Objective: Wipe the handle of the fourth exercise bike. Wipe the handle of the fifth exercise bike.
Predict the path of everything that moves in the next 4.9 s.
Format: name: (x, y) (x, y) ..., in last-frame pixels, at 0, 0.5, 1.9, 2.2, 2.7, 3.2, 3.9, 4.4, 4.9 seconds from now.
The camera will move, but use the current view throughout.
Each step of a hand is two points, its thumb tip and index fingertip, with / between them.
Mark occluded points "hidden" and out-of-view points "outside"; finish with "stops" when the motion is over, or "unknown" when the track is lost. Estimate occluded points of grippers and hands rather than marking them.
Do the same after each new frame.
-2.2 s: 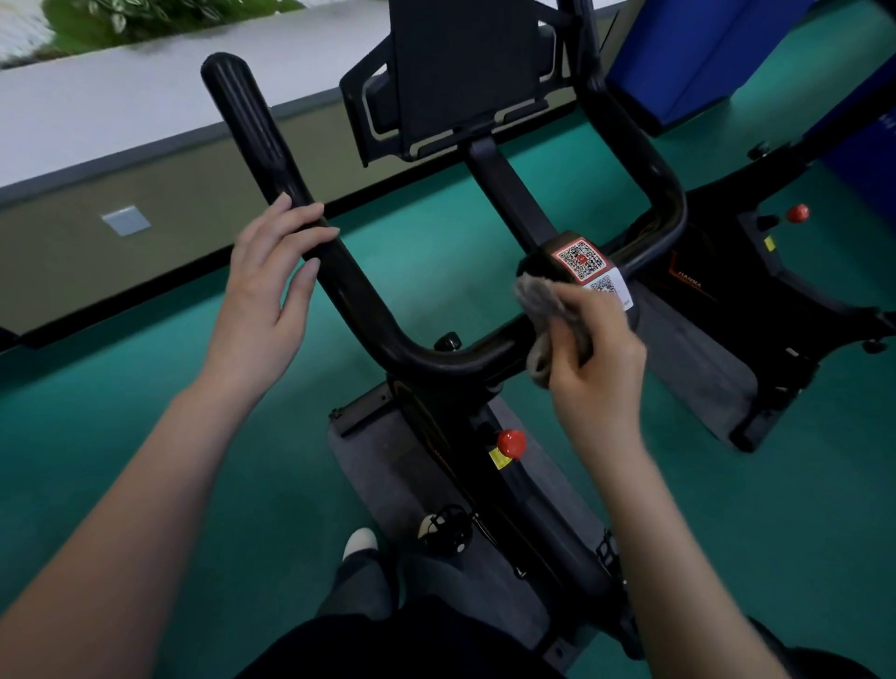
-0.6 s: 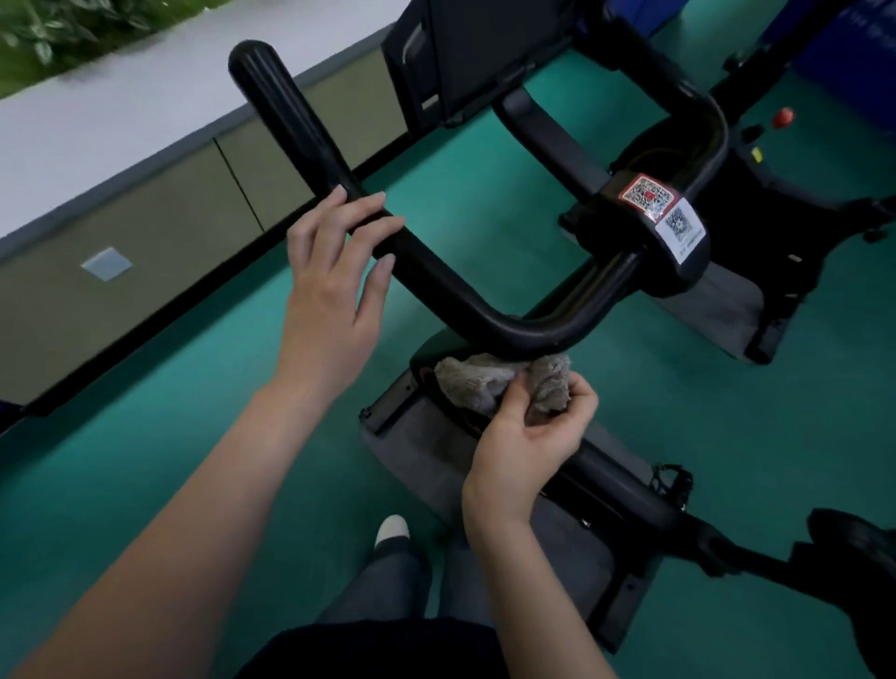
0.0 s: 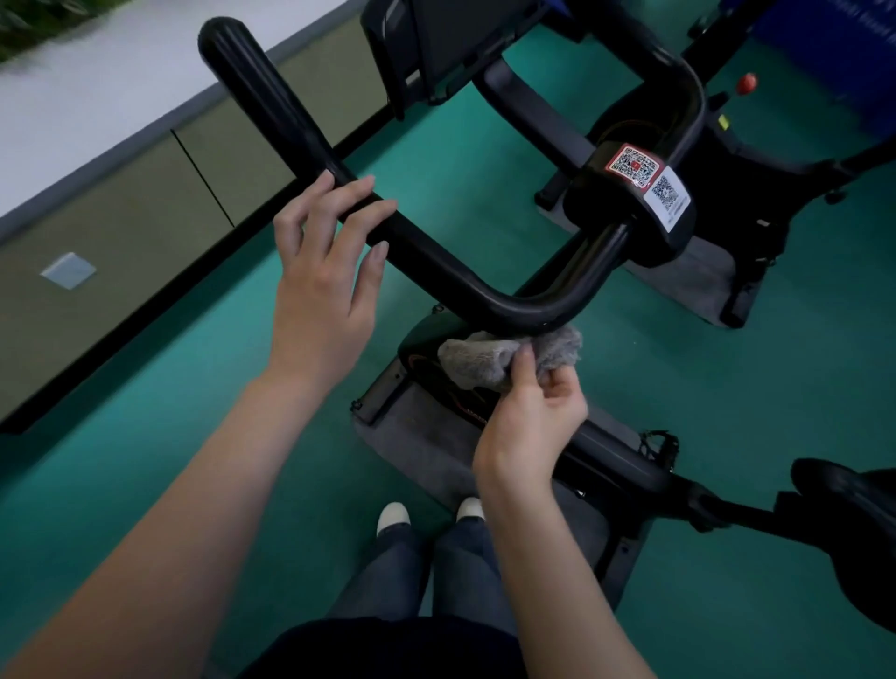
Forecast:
gray cleaning cloth: (504, 358) (407, 340) (501, 276) (535, 288) (515, 350) (540, 368) (623, 468) (666, 551) outside
left hand: (378, 232)/(382, 198) (373, 238)/(382, 197) (371, 250)/(383, 199) (371, 249)/(382, 198) (375, 249)/(383, 199) (377, 253)/(382, 200) (403, 274)/(377, 195) (413, 474)/(373, 406) outside
right hand: (523, 344)/(523, 368) (421, 322)/(434, 363) (512, 276)/(491, 271) (547, 281)/(517, 274) (545, 339)/(507, 330) (563, 369)/(535, 344) (622, 456)/(613, 431) (664, 529)/(645, 512) outside

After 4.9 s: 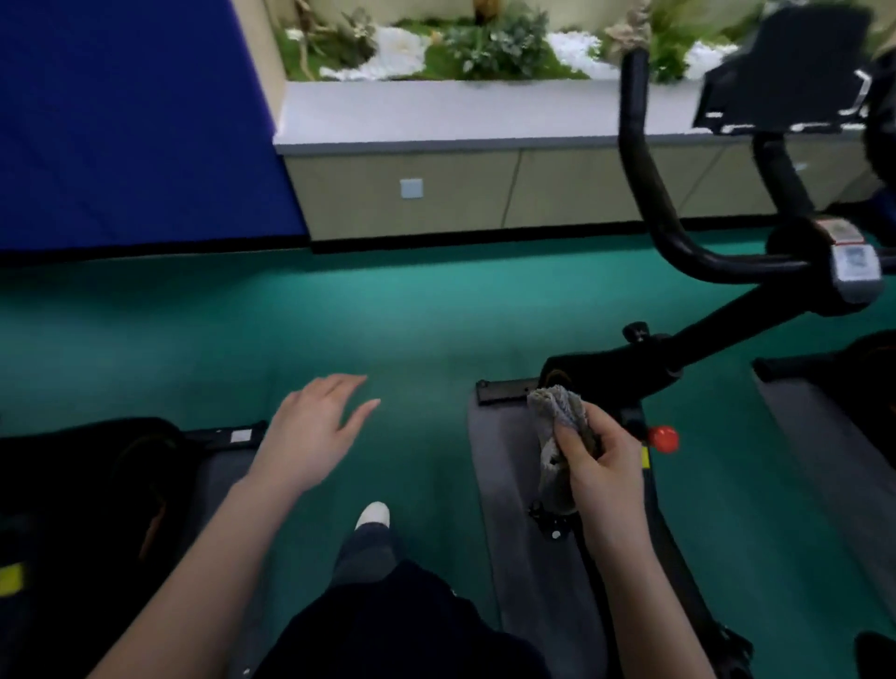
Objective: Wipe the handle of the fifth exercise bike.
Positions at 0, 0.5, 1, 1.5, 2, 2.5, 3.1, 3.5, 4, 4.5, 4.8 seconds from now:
gray cleaning cloth: (557, 434) (332, 432) outside outside outside outside outside outside outside outside outside
left hand: (373, 402)/(363, 378) (122, 489)/(114, 468) outside outside outside outside outside outside outside outside outside
right hand: (556, 422)/(546, 404) (330, 425)/(314, 416) outside outside outside outside outside outside outside outside outside

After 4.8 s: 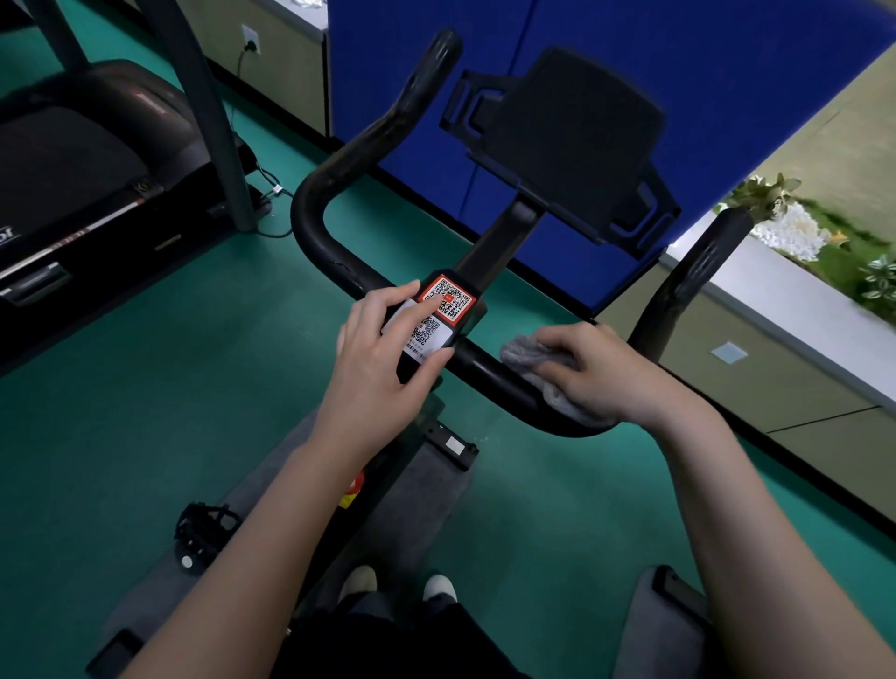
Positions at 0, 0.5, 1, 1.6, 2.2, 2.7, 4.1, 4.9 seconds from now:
gray cleaning cloth: (536, 367) (516, 460) (443, 415) (489, 443) (552, 469) (553, 435) (570, 388) (579, 384)
left hand: (446, 344)/(436, 293) (444, 346)/(437, 294) (445, 347)/(436, 294) (445, 347)/(437, 297) (444, 349)/(435, 299) (516, 397)/(509, 363) stops
right hand: (531, 364)/(536, 372) (532, 461)/(518, 432) (457, 391)/(460, 384) (498, 423)/(505, 411) (564, 446)/(568, 434) (560, 445)/(566, 425) (574, 378)/(564, 381) (596, 376)/(577, 367)

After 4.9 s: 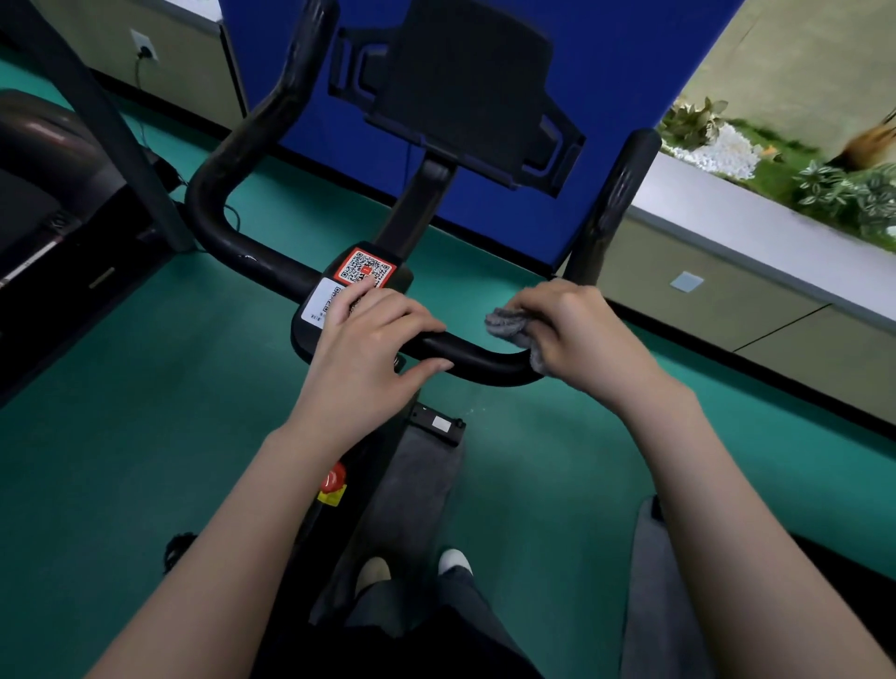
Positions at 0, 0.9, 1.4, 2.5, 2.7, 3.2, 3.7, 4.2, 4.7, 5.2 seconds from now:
gray cleaning cloth: (515, 332) (504, 412) (532, 402) (545, 312) (545, 284) (541, 271) (589, 247) (627, 262) (596, 290) (576, 336)
left hand: (452, 359)/(440, 328) (451, 355)/(440, 328) (450, 357)/(441, 328) (542, 378)/(531, 349) (541, 378)/(533, 347) (542, 375)/(533, 345) (566, 347)/(537, 336) (600, 301)/(577, 262) stops
right hand: (529, 320)/(510, 315) (521, 392)/(523, 382) (543, 383)/(547, 370) (531, 308)/(526, 298) (544, 276)/(538, 269) (541, 257)/(525, 257) (599, 243)/(586, 230) (636, 264)/(647, 245) (576, 295)/(576, 286) (567, 299)/(565, 284)

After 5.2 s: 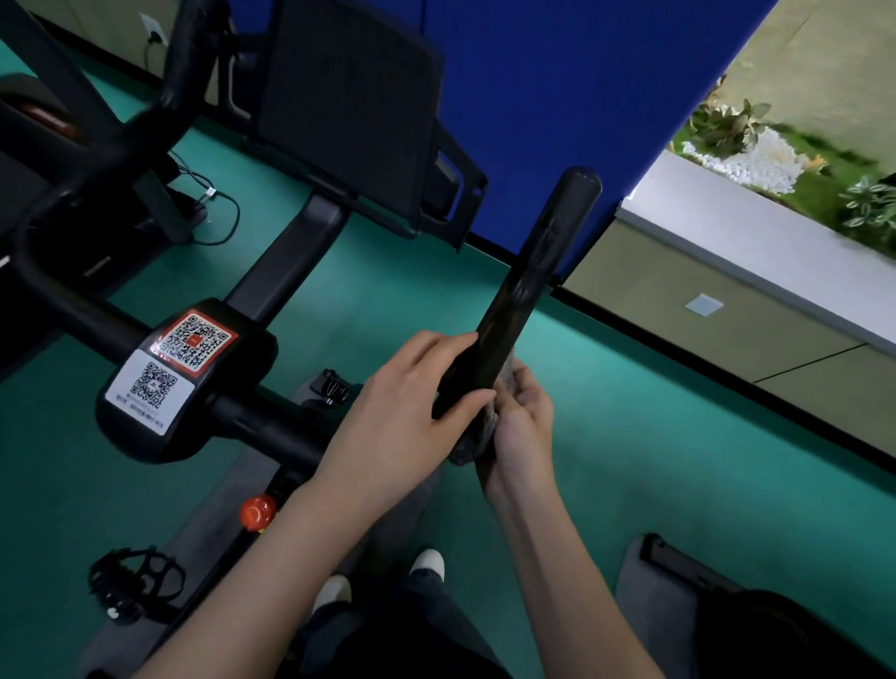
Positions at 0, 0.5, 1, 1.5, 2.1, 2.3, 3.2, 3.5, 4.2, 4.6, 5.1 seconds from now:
gray cleaning cloth: (486, 417) (532, 357) (535, 330) (524, 299) (521, 281) (556, 225) (540, 188) (594, 283) (602, 228) (602, 181) (578, 148)
left hand: (491, 391)/(482, 332) (495, 383)/(485, 327) (509, 372)/(492, 313) (509, 373)/(494, 314) (507, 369)/(490, 306) (505, 369)/(489, 305) (508, 369)/(491, 309) (519, 338)/(500, 279) (523, 312)/(518, 255) stops
right hand: (481, 369)/(479, 351) (537, 343)/(536, 333) (529, 334)/(543, 301) (546, 303)/(530, 280) (545, 289)/(522, 268) (596, 237)/(567, 214) (548, 183)/(534, 177) (602, 276)/(605, 254) (606, 218)/(605, 196) (613, 169)/(587, 154) (590, 131)/(568, 129)

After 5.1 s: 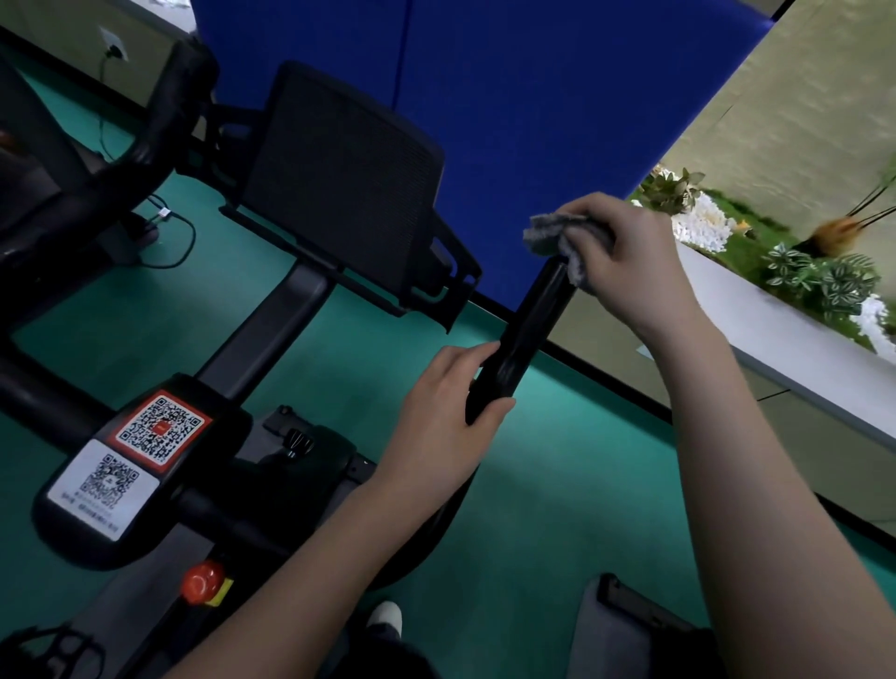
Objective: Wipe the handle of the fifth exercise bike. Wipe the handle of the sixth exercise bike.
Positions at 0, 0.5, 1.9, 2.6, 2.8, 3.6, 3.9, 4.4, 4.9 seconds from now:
gray cleaning cloth: (563, 239) (586, 261) (484, 352) (553, 439) (595, 516) outside outside (784, 581) (754, 424)
left hand: (511, 395)/(504, 336) (511, 395)/(505, 339) (491, 418)/(487, 382) (475, 431)/(477, 399) (512, 429)/(514, 395) (686, 648)/(668, 591) (670, 650)/(647, 595) (581, 516)/(556, 483) (564, 439)/(535, 425)
right hand: (574, 226)/(554, 221) (593, 245)/(571, 237) (483, 328)/(467, 330) (565, 419)/(564, 406) (614, 499)/(613, 481) outside outside (794, 569)/(795, 559) (760, 414)/(757, 404)

